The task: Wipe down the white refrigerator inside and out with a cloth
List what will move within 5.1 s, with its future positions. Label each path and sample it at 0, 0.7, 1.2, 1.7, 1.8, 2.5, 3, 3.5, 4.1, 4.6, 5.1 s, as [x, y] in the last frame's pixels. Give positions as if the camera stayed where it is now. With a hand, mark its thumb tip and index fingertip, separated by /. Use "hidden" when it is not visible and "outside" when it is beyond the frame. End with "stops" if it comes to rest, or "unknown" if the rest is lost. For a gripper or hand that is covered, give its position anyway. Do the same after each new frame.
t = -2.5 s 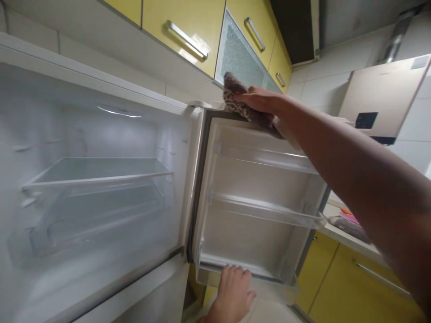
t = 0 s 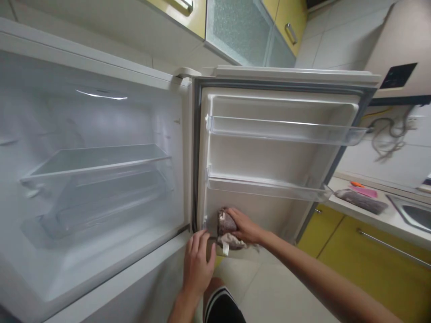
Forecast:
brown and cream patterned cloth: [228, 231] [224, 236] [221, 240] [229, 234] [235, 228] [234, 263] [236, 270] [228, 276] [221, 272] [251, 273] [260, 271]
white refrigerator door with clear racks: [273, 170] [278, 169] [277, 171] [280, 173] [284, 174] [284, 174] [284, 174] [284, 174] [284, 174] [284, 174] [271, 170]
left hand: [210, 244]/[212, 235] [215, 247]/[211, 241] [218, 247]/[212, 235] [222, 245]/[215, 224] [227, 241]/[218, 218] [202, 225]/[199, 216] [212, 308]/[216, 262] [213, 250]/[211, 236] [209, 237]/[210, 236] [215, 217]/[218, 208] [269, 275]/[262, 263]

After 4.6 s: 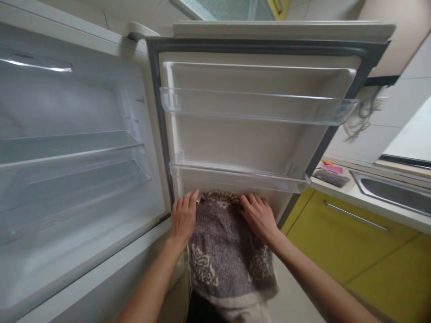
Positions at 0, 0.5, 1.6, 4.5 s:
brown and cream patterned cloth: [228, 251] [238, 247] [237, 244] [194, 229]
left hand: [193, 204]/[197, 194] [245, 250]/[240, 241] [241, 245]/[247, 239] [202, 232]/[203, 233]
right hand: [245, 209]/[243, 205] [292, 195]/[291, 188] [295, 198]/[288, 189] [245, 250]/[252, 259]

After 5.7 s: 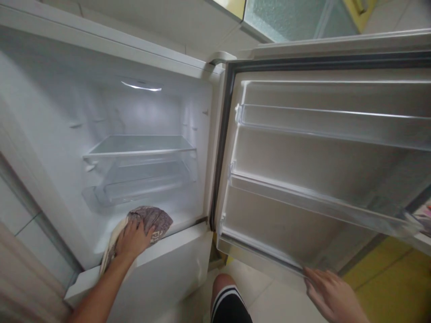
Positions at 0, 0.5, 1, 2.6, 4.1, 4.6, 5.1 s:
brown and cream patterned cloth: [141, 228] [145, 226] [136, 237] [120, 223] hidden [155, 210] [172, 212]
white refrigerator door with clear racks: [327, 179] [302, 174] [275, 168] stops
left hand: [150, 224]/[141, 218] [157, 226]/[153, 217] [142, 246]/[148, 229] [112, 264]/[123, 240] [114, 264]/[125, 240] [111, 264]/[122, 242] [113, 261]/[122, 240]

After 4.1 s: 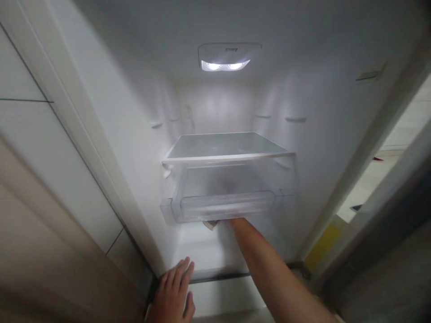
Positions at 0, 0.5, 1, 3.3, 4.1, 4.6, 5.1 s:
brown and cream patterned cloth: hidden [223, 228] [244, 238] outside [232, 242] [197, 282] [260, 274]
clear plastic drawer: [226, 193] [226, 193] [226, 193] [222, 301] [228, 280] [222, 276] [227, 282]
left hand: [184, 291]/[195, 265] [182, 289]/[192, 267] [184, 286]/[193, 266] outside outside outside/[233, 322] outside/[224, 317]

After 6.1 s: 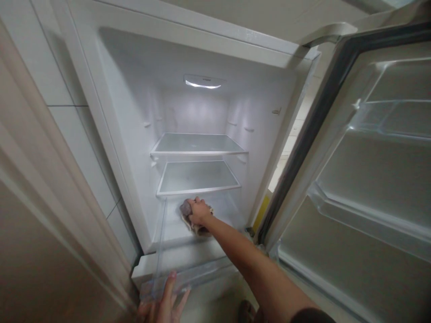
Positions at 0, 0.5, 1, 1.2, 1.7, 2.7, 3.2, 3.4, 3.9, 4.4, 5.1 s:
brown and cream patterned cloth: [194, 217] [216, 251] [196, 260] [232, 244] [192, 269] [221, 272] [207, 279] [210, 277] [218, 271] stops
clear plastic drawer: [199, 242] [202, 238] [203, 242] [199, 241] [199, 239] [199, 225] [201, 226] [200, 227] [201, 227] [198, 228] [193, 246]
left hand: [161, 278]/[163, 273] [167, 280]/[172, 278] [180, 274]/[168, 272] [177, 274]/[169, 276] [167, 273]/[161, 275] [173, 257]/[184, 247] [175, 267]/[189, 254] [175, 266]/[189, 256] [177, 267]/[192, 254] [183, 268]/[186, 252] [190, 293]/[200, 277]
right hand: [190, 217]/[187, 203] [220, 255]/[207, 259] [199, 265]/[187, 256] [233, 262]/[225, 233] [196, 286]/[186, 265] [242, 259]/[233, 253] [219, 260]/[206, 255] [225, 261]/[216, 256] [229, 260]/[218, 253] unknown

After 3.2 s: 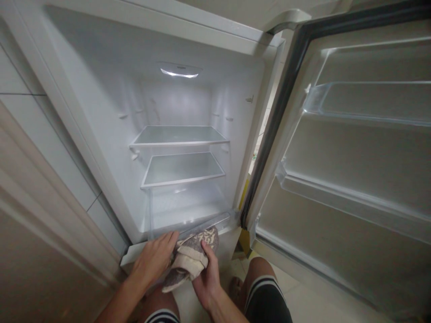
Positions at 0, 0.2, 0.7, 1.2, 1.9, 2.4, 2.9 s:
brown and cream patterned cloth: [191, 257] [195, 255] [202, 249] [204, 250] [206, 251] [205, 232] [195, 212]
clear plastic drawer: [187, 214] [187, 214] [187, 214] [184, 216] [182, 232] [189, 241] [191, 248]
left hand: [163, 250]/[177, 239] [163, 250]/[177, 241] [164, 250]/[179, 239] [171, 251]/[174, 238] [180, 273]/[189, 259] [188, 283]/[196, 272] [195, 285]/[201, 279]
right hand: [203, 240]/[192, 237] [208, 241]/[201, 238] [212, 239]/[203, 235] unknown

